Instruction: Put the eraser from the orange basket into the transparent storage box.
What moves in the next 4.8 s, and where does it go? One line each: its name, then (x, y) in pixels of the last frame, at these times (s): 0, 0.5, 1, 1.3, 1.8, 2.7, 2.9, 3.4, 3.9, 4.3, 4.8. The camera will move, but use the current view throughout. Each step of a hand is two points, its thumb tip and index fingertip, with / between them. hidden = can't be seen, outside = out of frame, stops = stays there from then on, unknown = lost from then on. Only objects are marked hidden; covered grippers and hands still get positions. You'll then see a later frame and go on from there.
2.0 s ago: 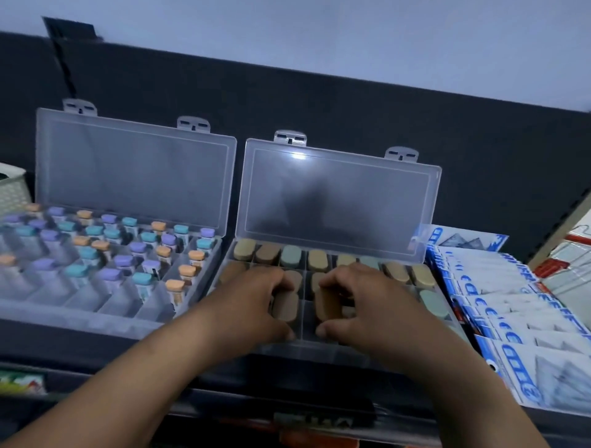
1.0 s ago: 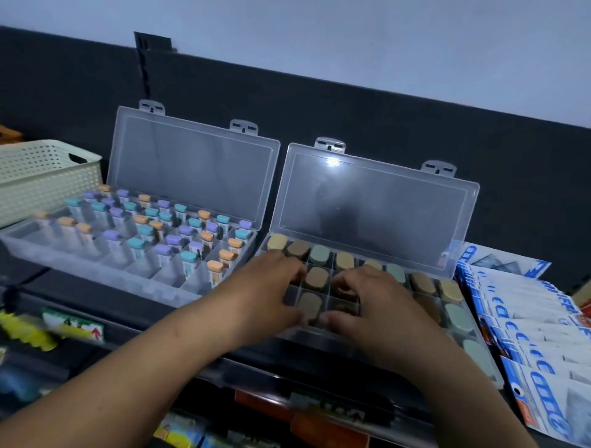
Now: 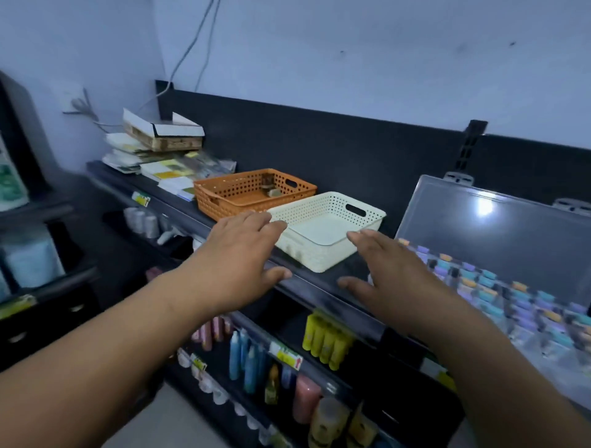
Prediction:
tan eraser: (268, 182) (268, 182) (268, 182) (267, 182) (266, 182) (265, 156) (268, 149) (335, 207) (472, 339) outside outside
mint green eraser: (274, 193) (274, 193) (274, 193) (274, 193) (271, 194) (281, 166) (288, 162) (360, 225) (521, 428) outside outside
left hand: (299, 266)/(294, 209) (240, 197)/(237, 162) (252, 176)/(258, 156) (258, 175)/(270, 162) (266, 178)/(269, 175) (262, 166)/(269, 152) (263, 158)/(277, 144) (327, 214)/(343, 199) (471, 366)/(504, 333) outside outside
right hand: (336, 272)/(347, 222) (282, 194)/(289, 168) (265, 180)/(274, 167) (266, 180)/(274, 179) (262, 190)/(273, 189) (270, 171)/(276, 160) (277, 168)/(283, 154) (340, 228)/(360, 211) (481, 417)/(527, 399) outside outside

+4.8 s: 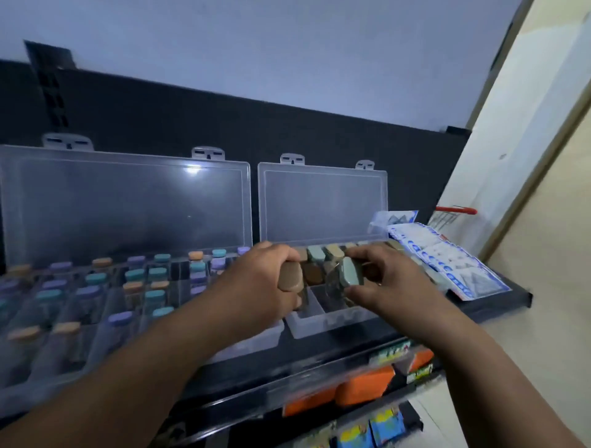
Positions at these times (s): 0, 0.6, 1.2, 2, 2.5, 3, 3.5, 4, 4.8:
tan eraser: (290, 276) (307, 297) stops
mint green eraser: (347, 274) (331, 292) stops
left hand: (303, 297)/(310, 258) (317, 303)/(322, 278) (309, 325)/(298, 313) (371, 304)/(364, 267) (381, 320)/(351, 298) (408, 311)/(387, 271) (406, 312)/(390, 268) (421, 309)/(394, 266) (410, 307)/(378, 265)
right hand: (342, 290)/(339, 251) (333, 300)/(315, 280) (349, 315)/(323, 292) (383, 298)/(365, 264) (400, 310)/(373, 288) (404, 315)/(385, 293) (418, 308)/(396, 277) (446, 302)/(410, 263) (428, 270)/(406, 252)

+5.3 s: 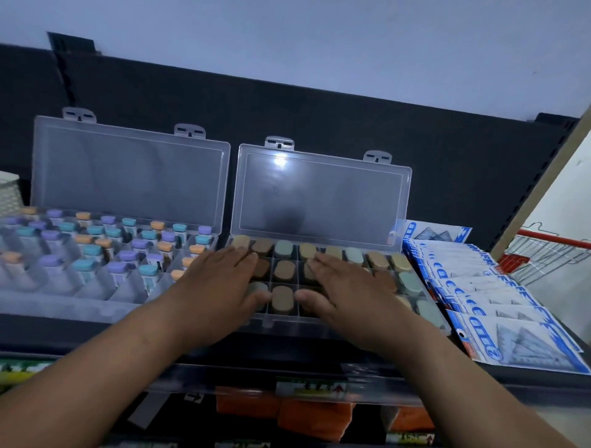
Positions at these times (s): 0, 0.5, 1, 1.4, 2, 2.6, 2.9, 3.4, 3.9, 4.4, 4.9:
white perforated basket: (8, 192) (8, 192) (8, 192) (8, 192) (8, 192) (8, 192) (8, 192) (8, 192) (8, 192) (8, 192) outside
left hand: (279, 289)/(264, 253) (284, 296)/(266, 256) (262, 266)/(258, 237) (257, 256)/(258, 248) (266, 257)/(261, 249) (153, 225)/(151, 185) (21, 229)/(39, 195) outside outside outside outside
right hand: (296, 289)/(304, 253) (265, 292)/(272, 264) (270, 266)/(274, 239) (274, 259)/(286, 267) (274, 258)/(284, 266) (238, 239)/(242, 205) (88, 248)/(112, 211) outside/(1, 257) outside outside outside

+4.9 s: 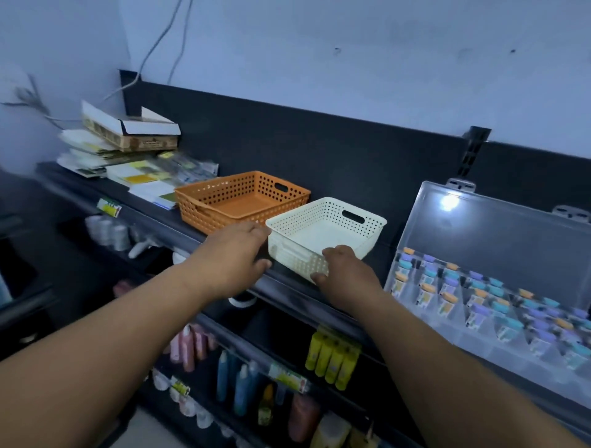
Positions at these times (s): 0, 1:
white perforated basket: (325, 237) (251, 186)
left hand: (274, 258)/(274, 226) (183, 205)/(172, 149)
right hand: (312, 273)/(324, 255) (222, 185)/(229, 190)

